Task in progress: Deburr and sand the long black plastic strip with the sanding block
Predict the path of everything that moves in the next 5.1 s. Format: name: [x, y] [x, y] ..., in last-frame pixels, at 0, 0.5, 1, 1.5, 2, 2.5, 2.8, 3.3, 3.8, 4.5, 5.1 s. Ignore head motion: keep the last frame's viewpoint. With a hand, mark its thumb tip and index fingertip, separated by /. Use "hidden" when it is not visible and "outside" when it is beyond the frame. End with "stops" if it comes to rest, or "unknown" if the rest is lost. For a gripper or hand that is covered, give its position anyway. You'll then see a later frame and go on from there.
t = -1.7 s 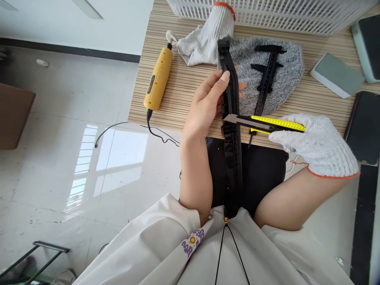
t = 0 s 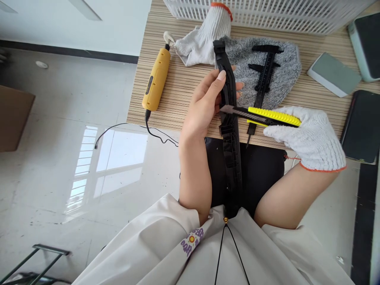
long black plastic strip: [229, 126] [230, 127] [225, 129] [226, 128] [228, 128] [228, 128] [228, 127] [227, 128] [228, 127] [234, 140] [237, 134]
yellow utility knife: [262, 116] [261, 117] [263, 117] [267, 106] [263, 113] [265, 108] [268, 105] [262, 115] [263, 112] [311, 76] [306, 84]
left hand: [225, 72]/[235, 66] [227, 72]/[238, 68] [226, 73]/[233, 67] [215, 68]/[232, 67] [222, 76]/[232, 66] [220, 71]/[233, 67] [228, 76]/[234, 67] [233, 84]/[233, 65] [234, 82]/[232, 63] [244, 107]/[242, 87] [244, 117]/[244, 95]
right hand: [262, 128]/[265, 115] [263, 127]/[266, 116] [265, 130]/[267, 120] [265, 126]/[269, 117] [264, 127]/[266, 117] [264, 127]/[267, 116] [267, 125]/[270, 114] [263, 133]/[265, 124] [262, 131]/[264, 120] [305, 95]/[318, 73] [334, 81]/[344, 67]

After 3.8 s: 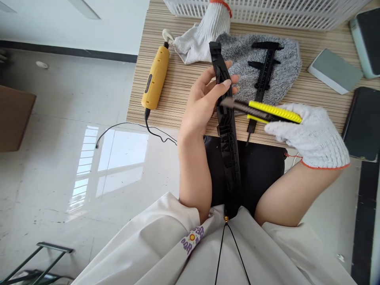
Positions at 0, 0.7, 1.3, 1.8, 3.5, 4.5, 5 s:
long black plastic strip: [227, 126] [233, 139] [236, 132] [235, 123] [225, 154] [225, 154] [223, 161]
yellow utility knife: [262, 110] [348, 49] [333, 66] stops
gray and white sanding block: [335, 71] [335, 71] [332, 69] [346, 56] [229, 70] [229, 69] [230, 74]
left hand: [233, 80]/[231, 61] [243, 105]/[241, 85] [243, 115]/[243, 93] [232, 92]/[237, 78] unknown
right hand: [261, 129]/[263, 118] [304, 92]/[318, 70] [334, 78]/[344, 64] [331, 49]/[349, 36] [214, 79]/[217, 54] [214, 80]/[216, 53] [216, 90]/[219, 52]

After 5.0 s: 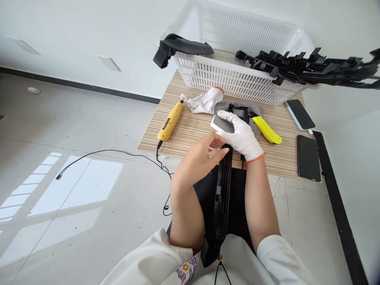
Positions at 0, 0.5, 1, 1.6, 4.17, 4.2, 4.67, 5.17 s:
long black plastic strip: [223, 180] [223, 176] [225, 157] [224, 171] [224, 156] [224, 155] [225, 158] [226, 160]
gray and white sanding block: [223, 123] [235, 120] [247, 116] [232, 125] [218, 87] [214, 96] [208, 98] [208, 102]
left hand: [229, 149]/[225, 147] [231, 145]/[223, 136] [233, 142]/[226, 130] [240, 144]/[229, 127] [227, 123]/[225, 125] [228, 123]/[225, 127] [227, 126]/[223, 132] [236, 132]/[223, 129]

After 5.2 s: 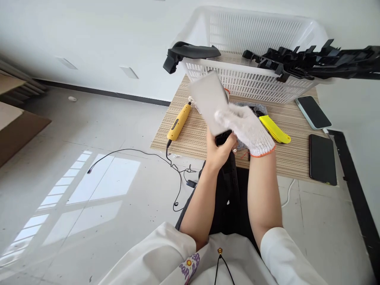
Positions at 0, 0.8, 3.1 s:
long black plastic strip: [229, 158] [232, 154] [231, 143]
gray and white sanding block: [211, 102] [234, 105] [248, 92]
left hand: [238, 131]/[227, 129] [245, 138]/[240, 150] [239, 143]/[236, 149]
right hand: [212, 118]/[212, 123] [227, 119]/[227, 127] [226, 113]/[226, 122]

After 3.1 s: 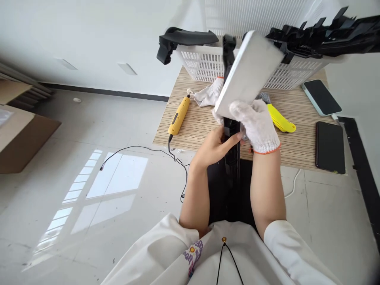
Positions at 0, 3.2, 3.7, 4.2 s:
long black plastic strip: [232, 135] [229, 213] [211, 156] hidden
gray and white sanding block: [248, 76] hidden [243, 114] [223, 99]
left hand: [240, 134]/[238, 140] [219, 258]/[216, 233] [217, 176]/[216, 171] unknown
right hand: [225, 102]/[226, 112] [243, 189]/[248, 186] unknown

